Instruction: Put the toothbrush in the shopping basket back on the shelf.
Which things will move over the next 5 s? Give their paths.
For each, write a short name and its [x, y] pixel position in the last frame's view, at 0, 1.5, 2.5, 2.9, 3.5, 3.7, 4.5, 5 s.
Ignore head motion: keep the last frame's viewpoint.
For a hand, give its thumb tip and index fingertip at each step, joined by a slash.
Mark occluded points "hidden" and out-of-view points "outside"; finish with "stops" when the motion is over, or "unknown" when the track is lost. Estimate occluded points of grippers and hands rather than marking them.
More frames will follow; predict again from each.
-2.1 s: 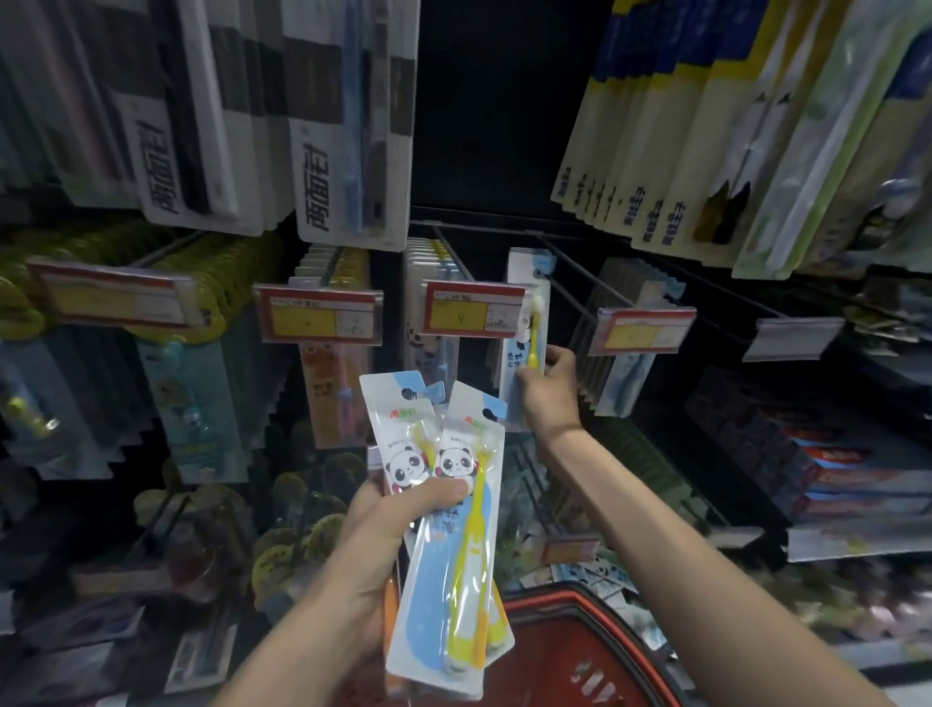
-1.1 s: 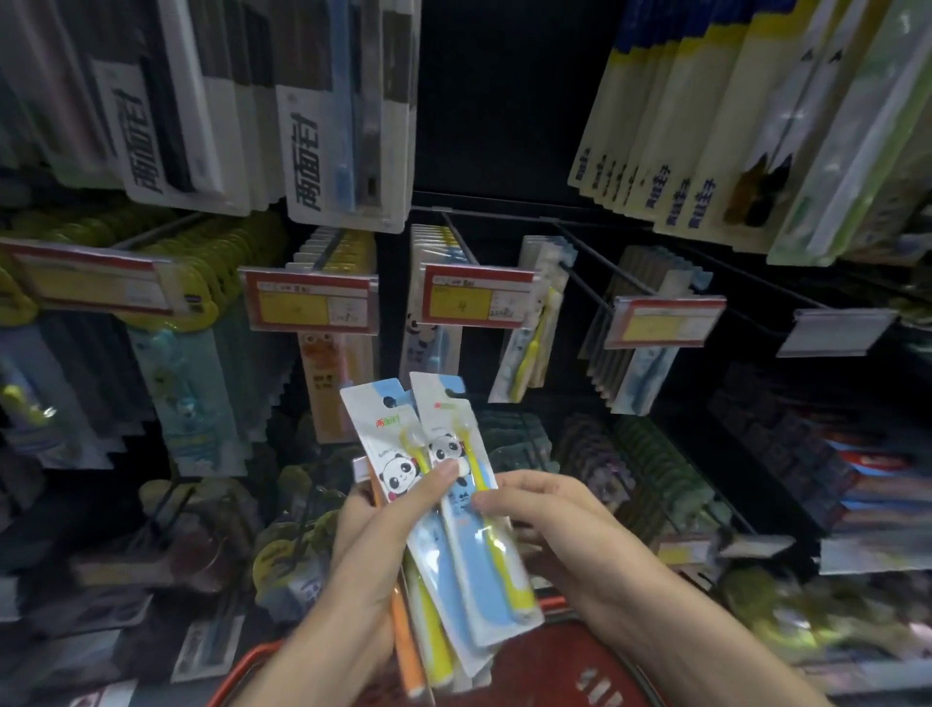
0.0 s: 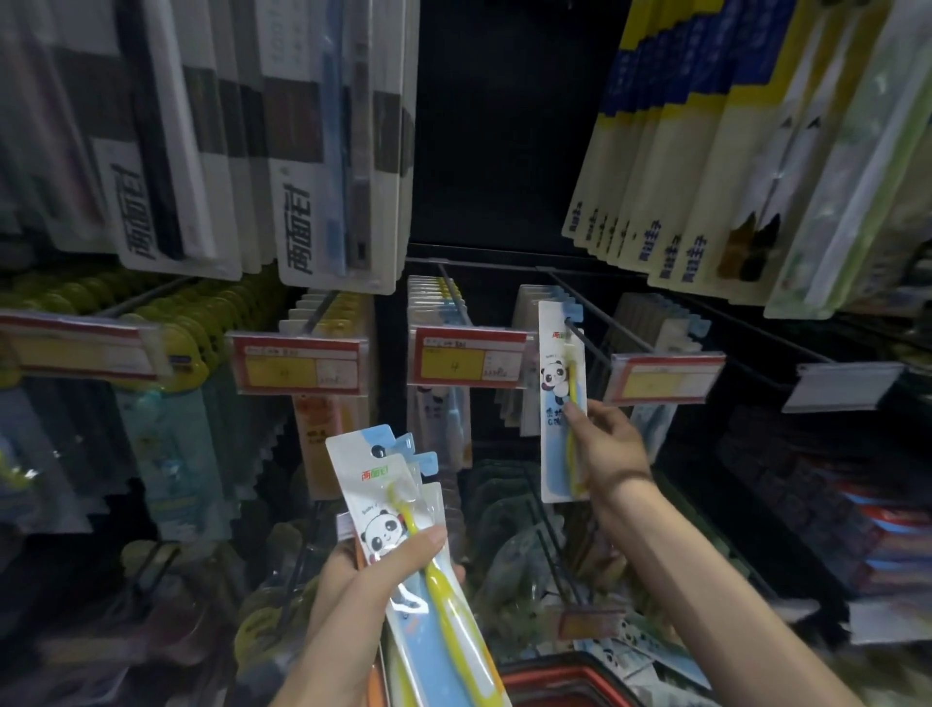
yellow toothbrush in panda pack: [562, 402] [553, 378] hidden hidden hidden hidden hidden hidden
yellow toothbrush in panda pack: [417, 580] [505, 526] [551, 392] [551, 392] [551, 392] [551, 392] hidden hidden
green toothbrush in panda pack: hidden [441, 594] [444, 598] [455, 609] [453, 576] [464, 568] [567, 432] [561, 398]
green toothbrush in panda pack: hidden [416, 607] [420, 614] [430, 626] [434, 626] [424, 623] [412, 622] [407, 611]
yellow toothbrush in panda pack: hidden [389, 619] [392, 626] [403, 637] [407, 635] [393, 636] [382, 638] [382, 632]
orange toothbrush in panda pack: hidden [365, 666] [369, 669] [378, 672] [386, 677] [373, 671] [358, 683] [355, 667]
left hand: [459, 532]/[420, 521] [446, 540]/[421, 529] [442, 547]/[427, 537] [451, 544]/[425, 530] [445, 533]/[461, 537] [431, 541]/[448, 545] [405, 544]/[409, 560] [413, 534]/[412, 544]
right hand: [564, 400]/[569, 406] [506, 545]/[502, 525] [548, 494]/[564, 474] [436, 581]/[450, 570] [455, 568]/[436, 564] [481, 537]/[473, 539] [585, 420]/[573, 418] [562, 475]/[571, 453]

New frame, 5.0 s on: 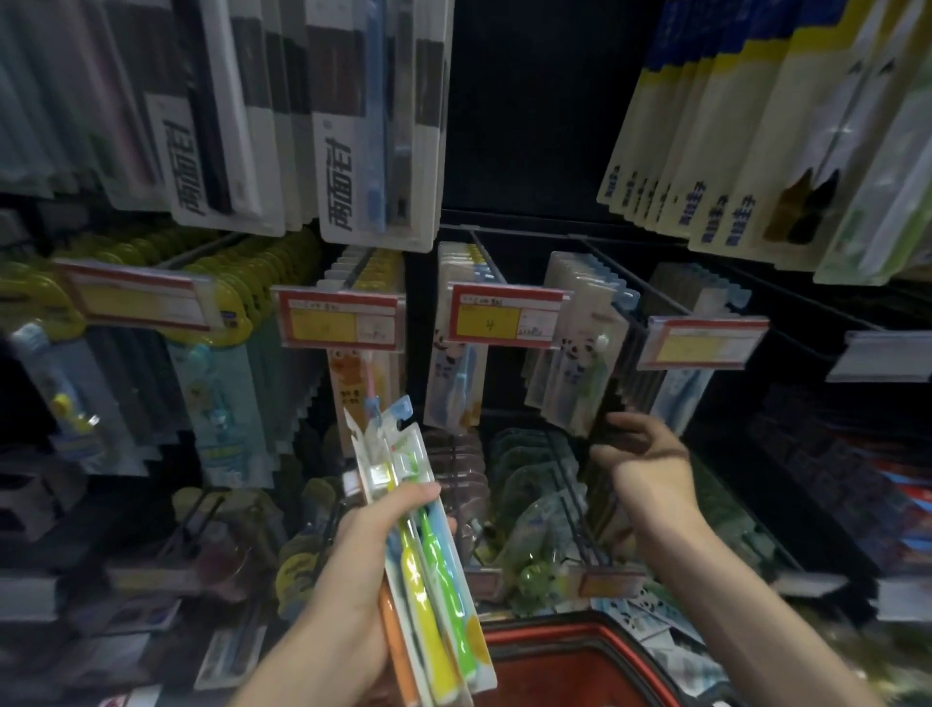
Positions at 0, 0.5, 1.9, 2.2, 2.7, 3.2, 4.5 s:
green toothbrush in panda pack: [440, 554] [448, 555] [600, 400] [605, 386] [588, 370] [588, 370] hidden
yellow toothbrush in panda pack: [414, 576] [414, 582] [436, 587] [442, 591] [474, 601] [507, 507] [602, 376]
orange toothbrush in panda pack: [389, 605] [397, 600] hidden hidden [450, 596] [425, 584] [440, 586]
left hand: [443, 488]/[442, 498] [450, 499]/[456, 501] [456, 514]/[469, 495] [475, 509]/[484, 506] [472, 492]/[493, 504] [446, 480]/[464, 494] [482, 487]/[472, 508]
right hand: [589, 441]/[598, 420] [439, 555]/[446, 530] [606, 401]/[605, 388] [607, 387]/[610, 380] [456, 538]/[462, 532] [527, 480]/[512, 476] [551, 494]/[555, 470]

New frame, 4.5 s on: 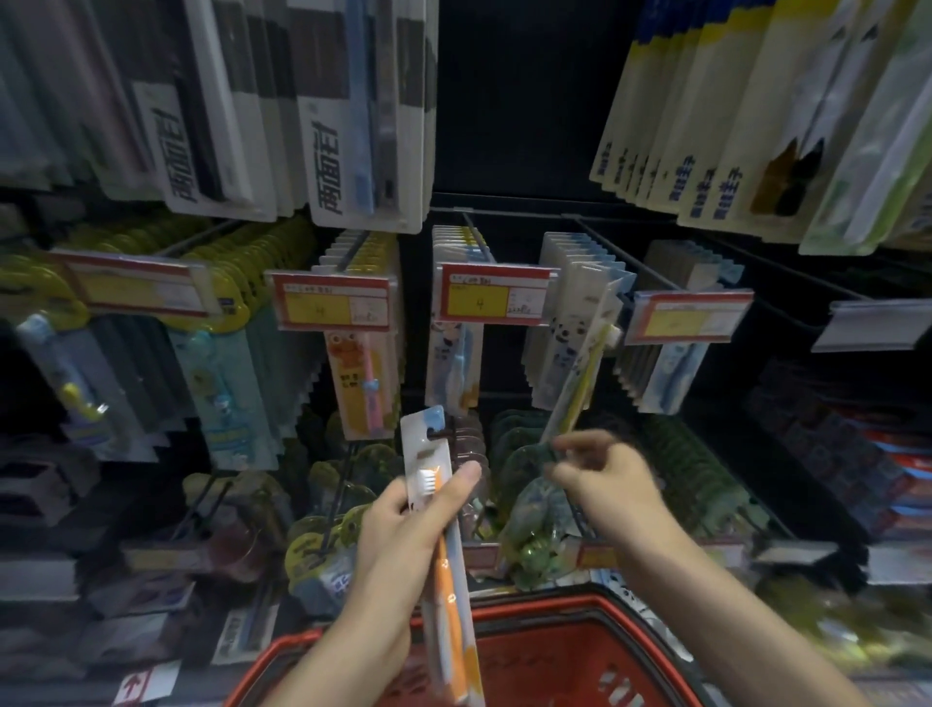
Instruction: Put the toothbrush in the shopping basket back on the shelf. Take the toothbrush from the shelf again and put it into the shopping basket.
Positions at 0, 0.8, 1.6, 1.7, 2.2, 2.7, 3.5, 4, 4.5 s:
orange toothbrush in panda pack: [443, 561] [523, 444] [598, 384] [602, 380] [600, 370] stops
left hand: [478, 463]/[469, 483] [481, 472]/[475, 465] [467, 470]/[482, 489] [468, 470]/[483, 489] [463, 490]/[474, 505] [463, 669]/[465, 614] outside outside outside
right hand: [547, 469]/[551, 447] [539, 428]/[530, 426] [619, 379]/[606, 371] [621, 373]/[610, 372] [608, 459]/[615, 436] [524, 635]/[516, 606] outside outside outside

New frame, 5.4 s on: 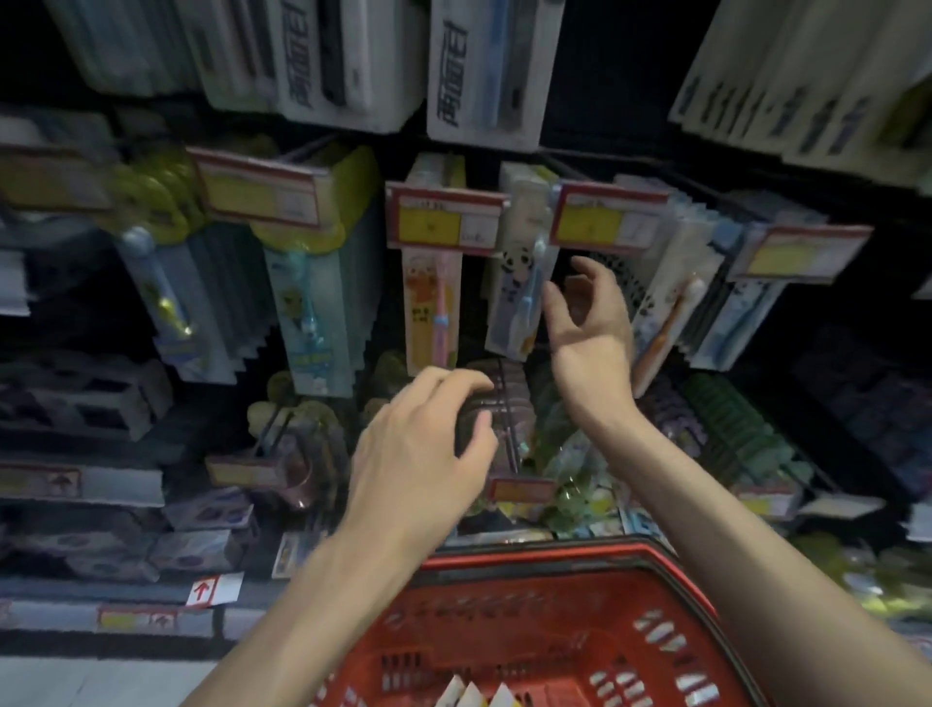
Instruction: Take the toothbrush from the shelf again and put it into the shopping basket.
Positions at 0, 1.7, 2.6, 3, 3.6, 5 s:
blue toothbrush in panda pack: [523, 274] [558, 314] [586, 438] [597, 444] [673, 381] [693, 318]
green toothbrush in panda pack: hidden [504, 287] [538, 417] [541, 445] [549, 425] [555, 432]
left hand: [486, 408]/[490, 377] [492, 361]/[494, 330] [590, 423]/[582, 388] [599, 425]/[593, 414] [577, 399]/[590, 402] [583, 405]/[591, 381]
right hand: [548, 283]/[568, 261] [546, 242]/[548, 246] [594, 353]/[581, 339] [601, 384]/[598, 363] [684, 370]/[680, 361] [689, 325]/[698, 316]

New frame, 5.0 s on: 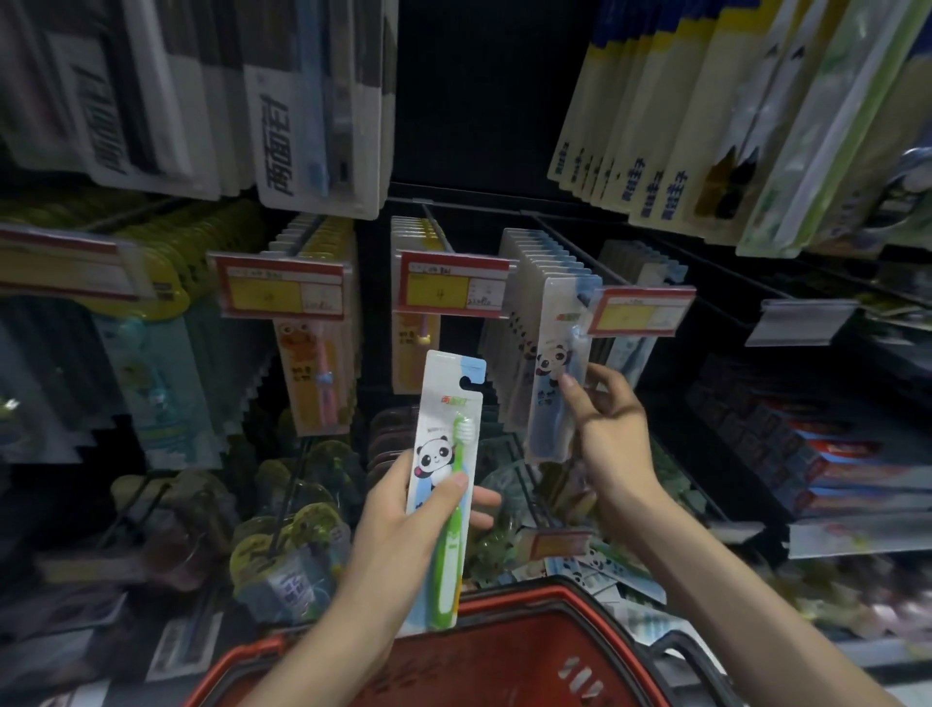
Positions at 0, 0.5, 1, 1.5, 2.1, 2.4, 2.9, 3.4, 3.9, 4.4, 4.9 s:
green toothbrush in panda pack: [441, 491] [468, 483] [500, 469] [543, 399] [556, 391] [557, 384] [559, 377] stops
left hand: [459, 465]/[467, 439] [473, 475]/[484, 462] [488, 481]/[501, 461] [499, 498]/[511, 460] [535, 502]/[519, 448] [537, 509]/[531, 451] [510, 536]/[508, 470] outside/[378, 641] outside [358, 552]/[357, 481] [371, 391]/[365, 348]
right hand: [569, 373]/[578, 363] [541, 440]/[535, 427] [517, 443]/[522, 429] [563, 373]/[574, 357] [583, 364]/[591, 359] [586, 382]/[594, 374] [565, 473]/[573, 447] outside/[482, 668] outside [414, 489]/[413, 461] [407, 314]/[445, 302]

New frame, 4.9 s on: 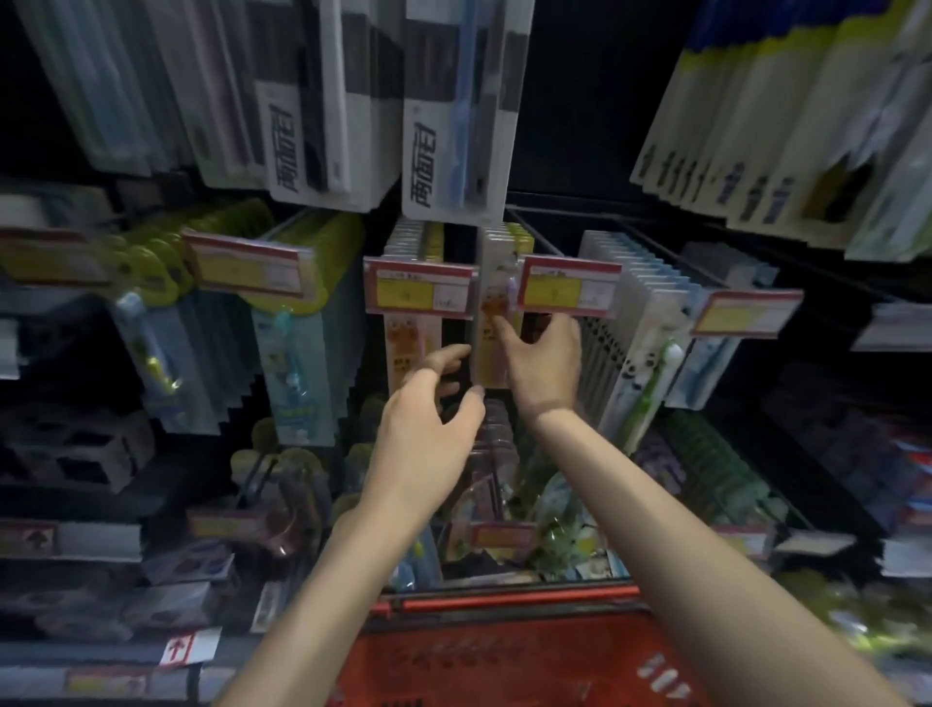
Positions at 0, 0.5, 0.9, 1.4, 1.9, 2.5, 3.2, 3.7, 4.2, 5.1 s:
left hand: [476, 382]/[470, 342] [480, 425]/[476, 384] [452, 602]/[437, 520] outside outside outside outside outside outside [498, 691]/[492, 681]
right hand: [497, 313]/[530, 301] [507, 357]/[534, 329] [529, 593]/[526, 537] outside outside outside outside outside outside outside/[548, 689]

